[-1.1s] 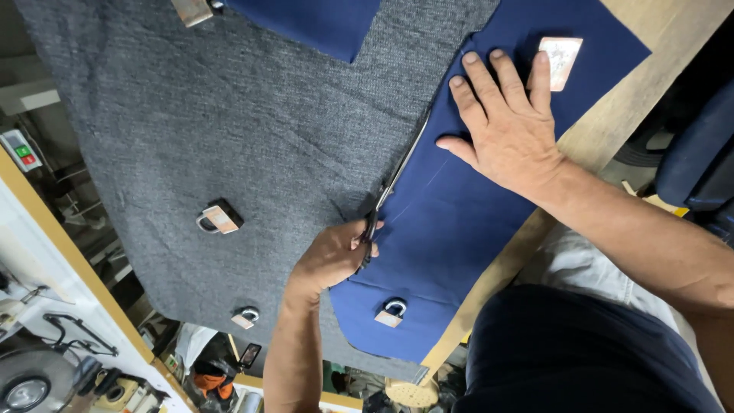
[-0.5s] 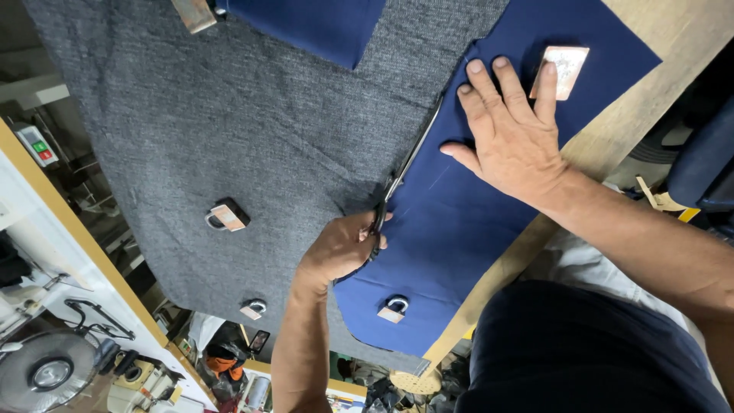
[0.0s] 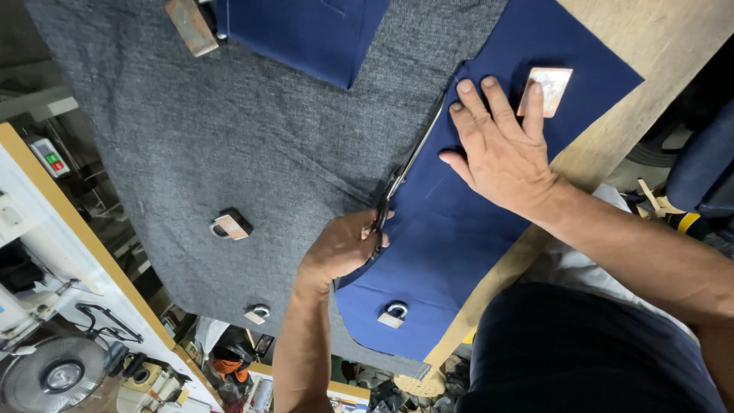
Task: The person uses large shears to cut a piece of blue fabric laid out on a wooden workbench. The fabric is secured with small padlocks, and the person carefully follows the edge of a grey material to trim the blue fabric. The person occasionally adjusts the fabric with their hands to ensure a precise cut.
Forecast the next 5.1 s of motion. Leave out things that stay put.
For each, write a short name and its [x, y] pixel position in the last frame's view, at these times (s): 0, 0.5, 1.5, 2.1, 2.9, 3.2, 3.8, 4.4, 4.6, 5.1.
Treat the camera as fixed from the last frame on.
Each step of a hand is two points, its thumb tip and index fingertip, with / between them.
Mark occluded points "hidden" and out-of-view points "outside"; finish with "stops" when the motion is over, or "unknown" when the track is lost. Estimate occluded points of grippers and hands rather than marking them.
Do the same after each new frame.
large metal shears: [393, 186] [402, 172] [397, 152] [362, 66] [368, 74] [389, 119] [424, 143] [428, 133] [428, 131] [434, 122]
left hand: [383, 234]/[395, 216] [398, 219]/[395, 220] [377, 213]/[378, 216] [282, 123]/[281, 128] [295, 140]/[301, 145] [350, 202]/[339, 198] [400, 210]/[403, 215] [403, 198]/[408, 205] [402, 195]/[411, 202] [411, 182]/[421, 191]
right hand: [437, 151]/[458, 106] [436, 153]/[456, 102] [439, 143]/[451, 93] [442, 143]/[453, 95] [441, 145]/[451, 95] [443, 144]/[450, 97] [450, 147]/[453, 97] [487, 115]/[520, 27] [491, 108]/[528, 14] [497, 112]/[526, 14]

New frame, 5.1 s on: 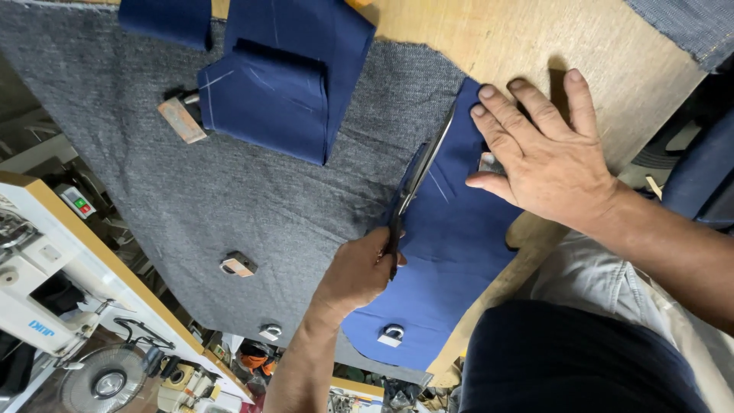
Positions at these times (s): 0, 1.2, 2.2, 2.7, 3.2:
large metal shears: [405, 197] [408, 212] [519, 202] [589, 196] hidden
small padlock: [391, 335] [391, 335] [399, 337] [350, 345] [318, 344]
left hand: [387, 252]/[398, 257] [417, 302]/[418, 281] [414, 338]/[383, 335] [360, 351]/[343, 349] [348, 356]/[333, 358]
right hand: [463, 184]/[478, 108] [512, 200]/[512, 138] [597, 89]/[627, 60] [481, 199]/[468, 181] unknown

